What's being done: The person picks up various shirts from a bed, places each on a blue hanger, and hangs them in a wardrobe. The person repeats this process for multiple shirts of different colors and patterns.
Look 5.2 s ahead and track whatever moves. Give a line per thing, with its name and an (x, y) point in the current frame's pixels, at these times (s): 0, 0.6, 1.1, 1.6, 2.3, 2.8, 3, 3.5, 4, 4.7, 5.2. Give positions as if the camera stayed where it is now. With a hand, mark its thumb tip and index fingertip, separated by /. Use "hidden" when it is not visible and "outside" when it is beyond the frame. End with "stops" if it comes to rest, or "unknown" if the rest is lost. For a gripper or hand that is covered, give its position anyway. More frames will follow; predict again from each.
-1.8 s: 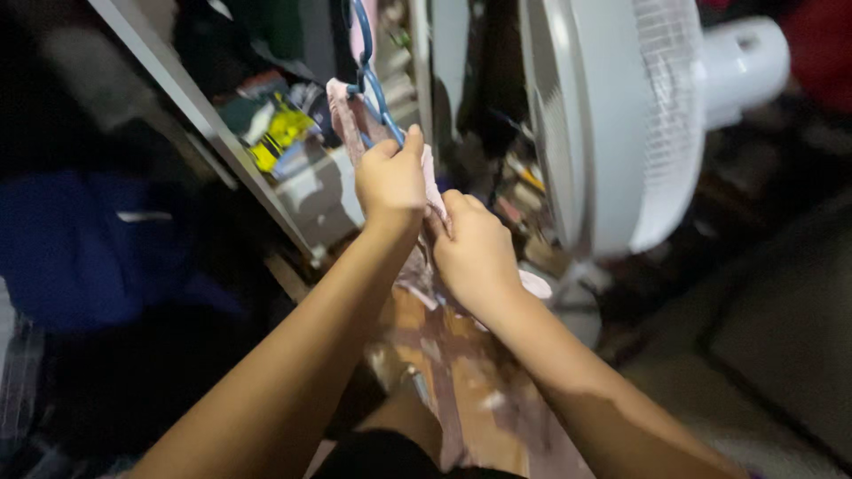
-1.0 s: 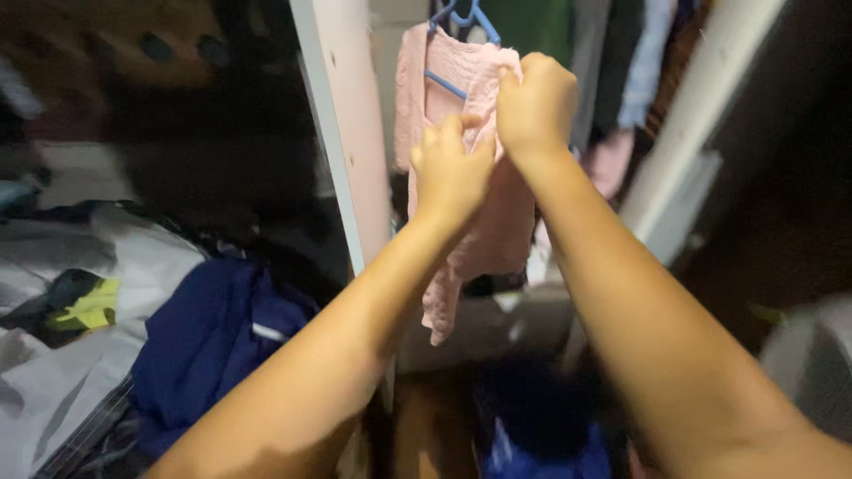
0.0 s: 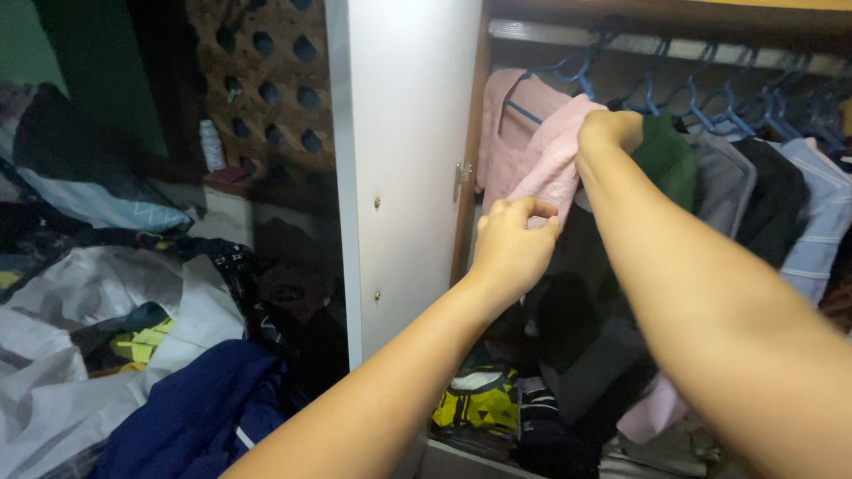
pink shirt on blue hanger: (532, 160) (535, 175) (535, 161) (564, 207) (535, 301) stops
left hand: (556, 221)/(549, 212) (533, 227)/(529, 223) (543, 234)/(540, 229) (551, 250)/(547, 246) outside unknown
right hand: (599, 112)/(608, 115) (570, 126)/(579, 128) (594, 108)/(605, 112) (577, 151)/(617, 119) outside unknown

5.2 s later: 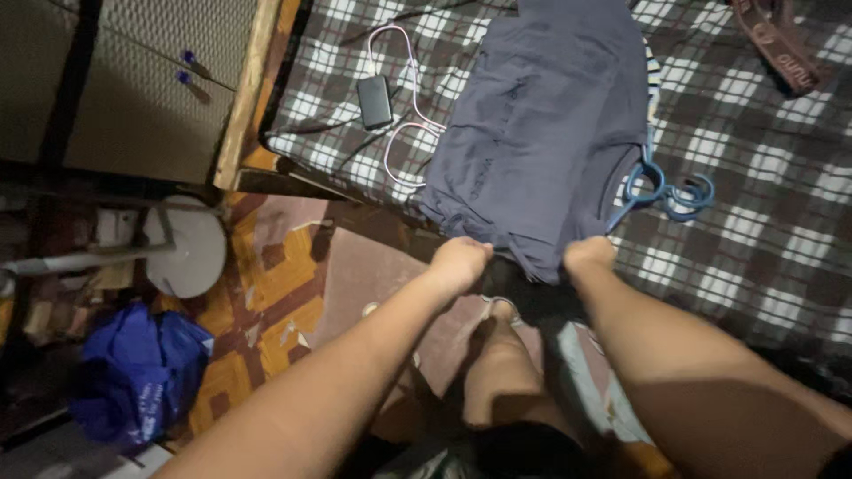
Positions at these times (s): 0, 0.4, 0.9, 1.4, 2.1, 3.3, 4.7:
gray-purple shirt on blue hanger: (546, 140) (538, 122) (415, 13) outside outside outside outside
left hand: (489, 248)/(488, 264) (484, 205)/(506, 248) (221, 119)/(248, 101) outside outside outside outside
right hand: (575, 250)/(588, 252) (590, 193)/(617, 171) (348, 246)/(398, 179) outside outside outside outside

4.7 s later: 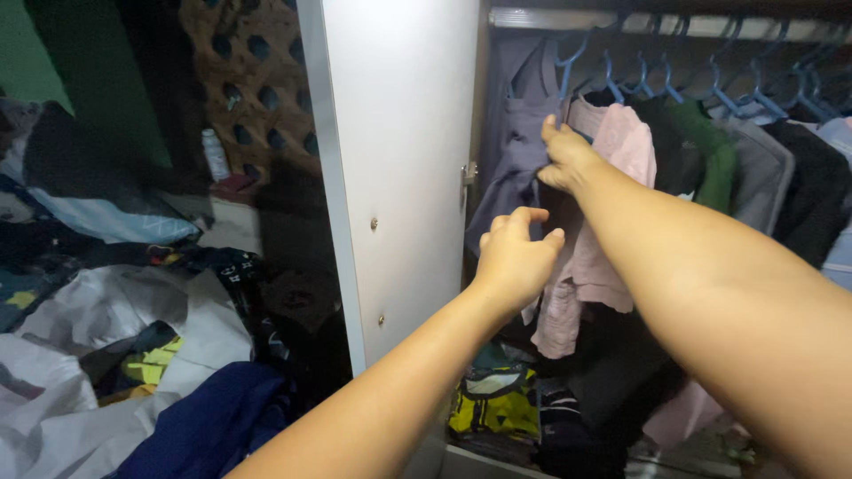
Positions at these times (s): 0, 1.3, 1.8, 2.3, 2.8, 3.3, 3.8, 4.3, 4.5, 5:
gray-purple shirt on blue hanger: (519, 146) (564, 197) (490, 333) stops
left hand: (559, 235)/(538, 215) (577, 250)/(561, 232) (583, 339)/(566, 310) outside outside unknown
right hand: (547, 114)/(540, 118) (581, 132)/(609, 117) (574, 237)/(601, 217) outside outside unknown

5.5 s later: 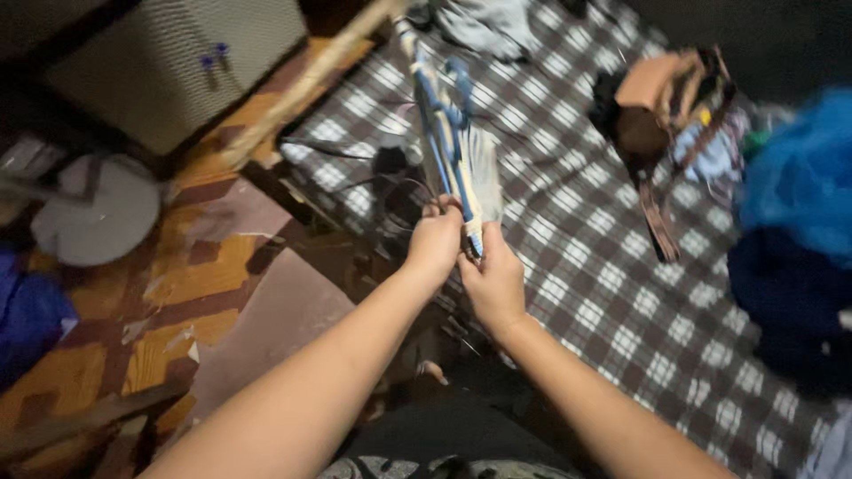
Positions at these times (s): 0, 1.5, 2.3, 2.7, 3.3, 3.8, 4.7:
striped cream shirt on blue hanger: (455, 153) outside hidden hidden hidden hidden hidden
left hand: (456, 200)/(451, 201) outside unknown
right hand: (464, 251)/(476, 238) outside unknown

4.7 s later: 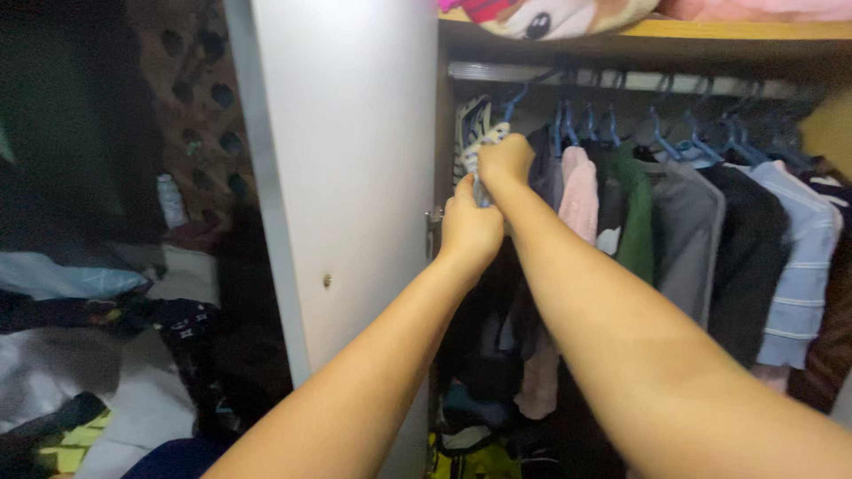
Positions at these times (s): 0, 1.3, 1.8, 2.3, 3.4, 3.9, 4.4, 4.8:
striped cream shirt on blue hanger: (477, 146) (582, 258) (586, 238) (544, 233) (550, 235) (556, 259) (527, 228) (513, 217)
left hand: (493, 207)/(476, 170) (566, 211)/(558, 194) (577, 143)/(611, 166) (555, 147)/(552, 158) (560, 122)/(576, 135) (614, 169)/(611, 155) (576, 138)/(585, 150) (596, 148)/(586, 151)
right hand: (490, 142)/(489, 151) (661, 140)/(649, 156) (661, 85)/(648, 97) (619, 163)/(610, 167) (574, 108)/(587, 102) (619, 140)/(626, 143) (576, 147)/(573, 153) (573, 143)/(567, 153)

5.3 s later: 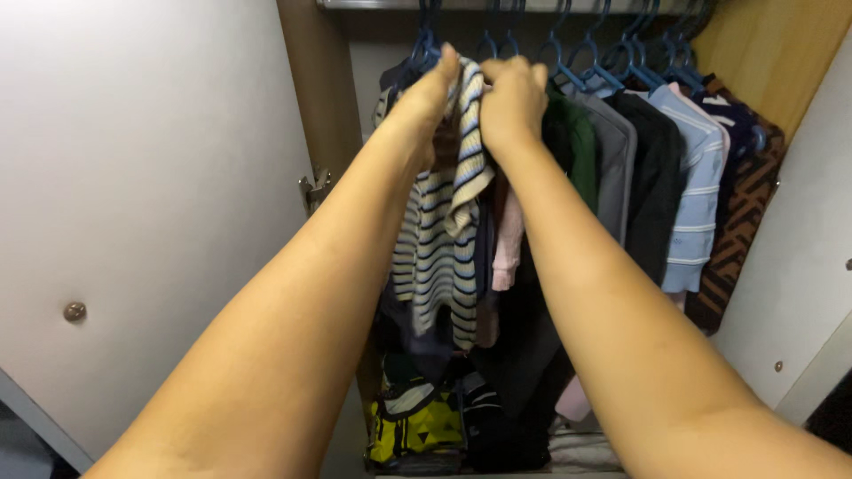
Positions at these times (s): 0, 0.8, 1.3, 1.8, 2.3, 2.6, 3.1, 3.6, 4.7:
pink shirt on blue hanger: (506, 233) (422, 229) (467, 231) (503, 249) stops
gray-purple shirt on blue hanger: (482, 273) (482, 273) (482, 273) (482, 273) (482, 273) (482, 273) (482, 273) (482, 273) (448, 219)
striped cream shirt on blue hanger: (442, 206) (390, 185) (417, 222) (453, 205) (434, 174) (430, 168) (426, 179) (413, 181) (398, 224)
left hand: (458, 48)/(473, 92) (421, 97)/(394, 55) (447, 87)/(431, 83) (476, 84)/(484, 85) (481, 133)/(461, 116) (481, 190)/(460, 167) (465, 123)/(455, 116) (418, 53)/(421, 57) (364, 120)/(360, 116)
right hand: (478, 77)/(477, 66) (429, 92)/(440, 117) (471, 101)/(472, 95) (457, 60)/(454, 64) (471, 73)/(461, 69) (459, 122)/(452, 111) (438, 70)/(434, 74) (414, 38)/(415, 49) (455, 138)/(469, 131)

